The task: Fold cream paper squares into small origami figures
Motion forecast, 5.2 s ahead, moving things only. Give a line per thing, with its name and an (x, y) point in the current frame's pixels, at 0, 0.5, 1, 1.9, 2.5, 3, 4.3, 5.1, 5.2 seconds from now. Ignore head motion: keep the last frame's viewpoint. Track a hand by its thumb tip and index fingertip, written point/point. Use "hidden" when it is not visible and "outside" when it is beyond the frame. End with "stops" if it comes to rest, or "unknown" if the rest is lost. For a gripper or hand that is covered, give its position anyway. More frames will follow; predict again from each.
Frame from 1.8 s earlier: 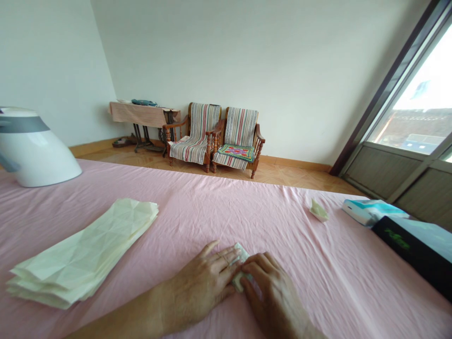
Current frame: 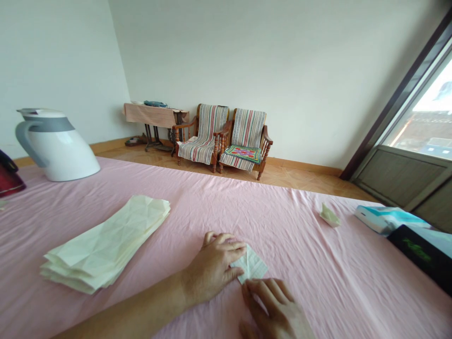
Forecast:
small folded cream origami paper: (250, 266) (250, 266) (249, 266) (248, 267) (245, 275) stops
left hand: (247, 273)/(253, 253) (244, 273)/(254, 255) (244, 283)/(243, 284) (242, 267)/(243, 277) (233, 271)/(229, 270) (233, 262)/(228, 266) (237, 262)/(252, 263) (223, 272)/(227, 283) (222, 271)/(227, 284)
right hand: (250, 314)/(241, 294) (250, 302)/(245, 280) (263, 294)/(255, 269) (261, 278)/(251, 264) (261, 269)/(258, 275) (258, 262)/(264, 273) (260, 273)/(248, 264) (262, 282)/(257, 271) (260, 282)/(254, 268)

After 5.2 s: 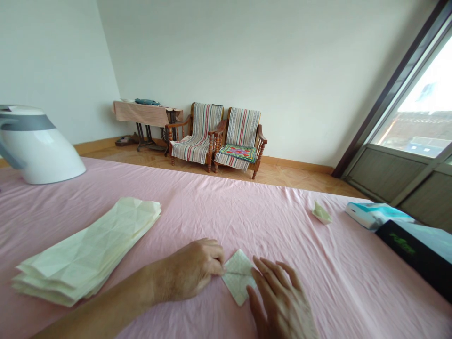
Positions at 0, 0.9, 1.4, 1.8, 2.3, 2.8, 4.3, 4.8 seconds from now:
small folded cream origami paper: (239, 275) (238, 275) (237, 276) (240, 273) (246, 262) (249, 272) (245, 278) (241, 270)
left hand: (214, 274)/(220, 288) (225, 259)/(216, 268) (222, 277)/(219, 271) (226, 270)/(224, 270) (233, 276)/(241, 283) (233, 278)/(239, 285) (236, 281)/(233, 293) (217, 280)/(229, 288)
right hand: (253, 283)/(247, 270) (254, 281)/(243, 279) (256, 281)/(243, 275) (254, 280)/(244, 277) (263, 278)/(252, 275) (266, 273)/(258, 274) (261, 281)/(252, 285) (258, 277)/(254, 284)

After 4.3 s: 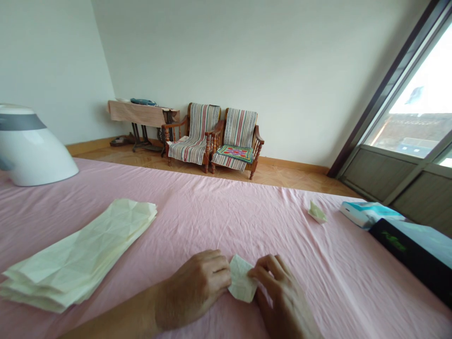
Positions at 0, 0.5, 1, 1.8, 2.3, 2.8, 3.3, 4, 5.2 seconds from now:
small folded cream origami paper: (242, 279) (238, 271) (238, 269) (236, 270) (237, 269) (234, 270) (237, 270) stops
left hand: (233, 282)/(229, 295) (214, 282)/(225, 289) (225, 276)/(220, 285) (221, 276)/(219, 282) (227, 275)/(242, 281) (234, 277)/(249, 274) (233, 280)/(234, 291) (215, 288)/(221, 292) (215, 280)/(224, 290)
right hand: (258, 281)/(249, 286) (254, 277)/(251, 284) (252, 266)/(254, 277) (251, 265)/(254, 274) (249, 264)/(254, 273) (245, 291)/(237, 277) (239, 301)/(243, 274) (251, 280)/(249, 262) (249, 278)/(249, 250)

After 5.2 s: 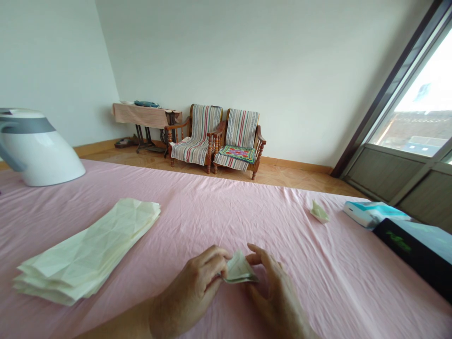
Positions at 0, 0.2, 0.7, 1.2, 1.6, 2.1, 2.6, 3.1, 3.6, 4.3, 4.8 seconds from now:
small folded cream origami paper: (239, 269) (243, 272) (237, 267) (232, 267) (233, 261) (234, 260) (237, 261) (237, 262) (235, 266) stops
left hand: (217, 277)/(225, 287) (218, 275)/(224, 283) (220, 269)/(222, 273) (227, 260)/(222, 275) (238, 272)/(239, 266) (237, 261)/(236, 262) (240, 262)/(240, 265) (238, 264)/(237, 263) (222, 266)/(234, 263) (224, 269)/(238, 282) (216, 276)/(236, 289)
right hand: (250, 276)/(250, 248) (251, 273)/(247, 261) (250, 273)/(246, 272) (254, 269)/(250, 265) (241, 278)/(234, 263) (239, 275)/(232, 263) (242, 257)/(242, 259) (240, 258)/(241, 259) (246, 267)/(241, 260) (250, 276)/(233, 272) (246, 283)/(234, 288)

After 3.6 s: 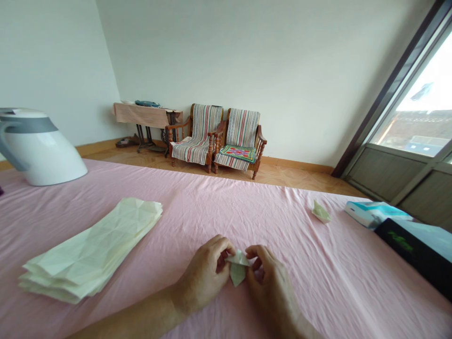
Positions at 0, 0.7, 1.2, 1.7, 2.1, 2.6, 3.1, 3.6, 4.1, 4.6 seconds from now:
left hand: (225, 265)/(237, 262) (227, 268)/(241, 281) (220, 275)/(239, 288) (229, 277)/(244, 290) (219, 273)/(241, 278) (232, 271)/(237, 279) (233, 273)/(238, 281) (235, 277)/(246, 282) (232, 277)/(244, 286) (232, 288)/(242, 293)
right hand: (249, 266)/(244, 259) (253, 275)/(236, 271) (249, 282)/(237, 286) (257, 282)/(237, 285) (242, 282)/(234, 285) (241, 280)/(231, 284) (238, 283)/(236, 295) (246, 301)/(235, 306) (253, 277)/(237, 256) (251, 275)/(235, 257)

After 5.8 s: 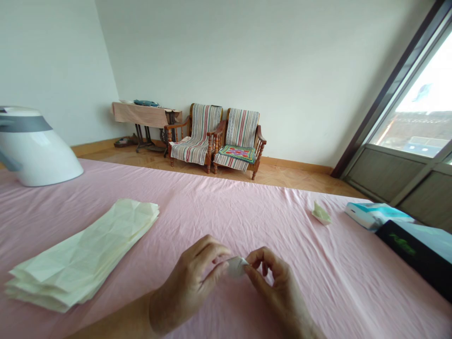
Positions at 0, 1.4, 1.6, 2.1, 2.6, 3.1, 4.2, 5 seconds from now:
small folded cream origami paper: (236, 266) (236, 263) (235, 263) (235, 266) (234, 266) (237, 248) (238, 269) (242, 270)
left hand: (224, 261)/(233, 262) (222, 252)/(228, 259) (220, 252)/(219, 259) (227, 265)/(232, 262) (223, 257)/(222, 262) (218, 240)/(213, 248) (211, 264)/(213, 266) (227, 286)/(243, 276)
right hand: (248, 266)/(248, 272) (252, 265)/(250, 271) (255, 262)/(251, 266) (252, 269)/(247, 273) (254, 270)/(249, 274) (262, 257)/(259, 262) (263, 267)/(263, 271) (266, 267)/(262, 268)

